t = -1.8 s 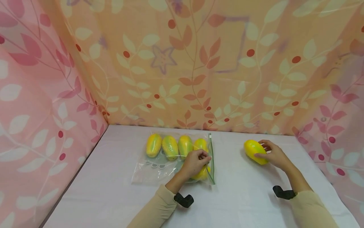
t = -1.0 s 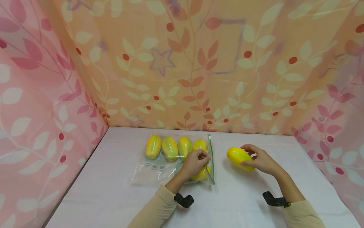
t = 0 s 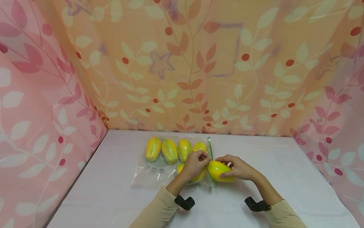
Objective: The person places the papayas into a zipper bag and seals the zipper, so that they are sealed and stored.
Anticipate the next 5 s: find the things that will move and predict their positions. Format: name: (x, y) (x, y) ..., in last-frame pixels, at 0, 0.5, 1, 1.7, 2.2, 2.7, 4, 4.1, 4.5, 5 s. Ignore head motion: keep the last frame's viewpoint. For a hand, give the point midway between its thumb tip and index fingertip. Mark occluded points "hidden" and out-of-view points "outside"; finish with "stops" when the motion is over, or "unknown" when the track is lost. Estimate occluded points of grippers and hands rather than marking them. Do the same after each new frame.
yellow papaya: (221, 172) (215, 174) (212, 174) (207, 174) (202, 175) (200, 175) (194, 175) stops
yellow papaya: (191, 173) (186, 172) (183, 171) (178, 170) (173, 168) (172, 168) (168, 167) stops
right hand: (217, 170) (214, 172) (214, 173) (216, 173) (212, 171) (212, 173) (218, 164) (219, 163) (223, 151) (222, 143)

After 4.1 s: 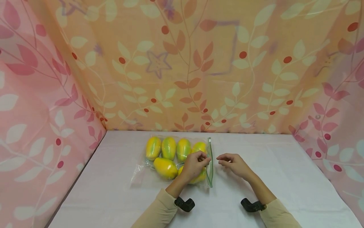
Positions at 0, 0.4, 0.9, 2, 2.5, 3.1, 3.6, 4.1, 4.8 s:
left hand: (210, 160) (210, 161) (209, 161) (210, 161) (210, 162) (209, 157) (206, 148) (201, 135) (206, 127)
right hand: (218, 161) (222, 150) (221, 142) (209, 141) stops

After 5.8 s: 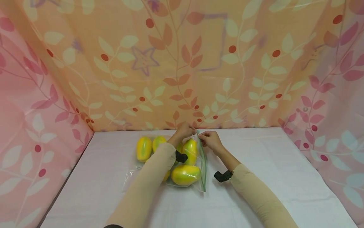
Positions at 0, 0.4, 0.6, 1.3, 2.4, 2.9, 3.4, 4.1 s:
clear zipper bag with green seal: (166, 162) (166, 162) (166, 162) (166, 163) (173, 161) stops
left hand: (195, 133) (197, 130) (198, 131) (198, 130) (204, 125) (202, 126) (200, 127) (196, 130)
right hand: (198, 137) (200, 138) (199, 138) (200, 147) (216, 193) (215, 193) (215, 191) (215, 188)

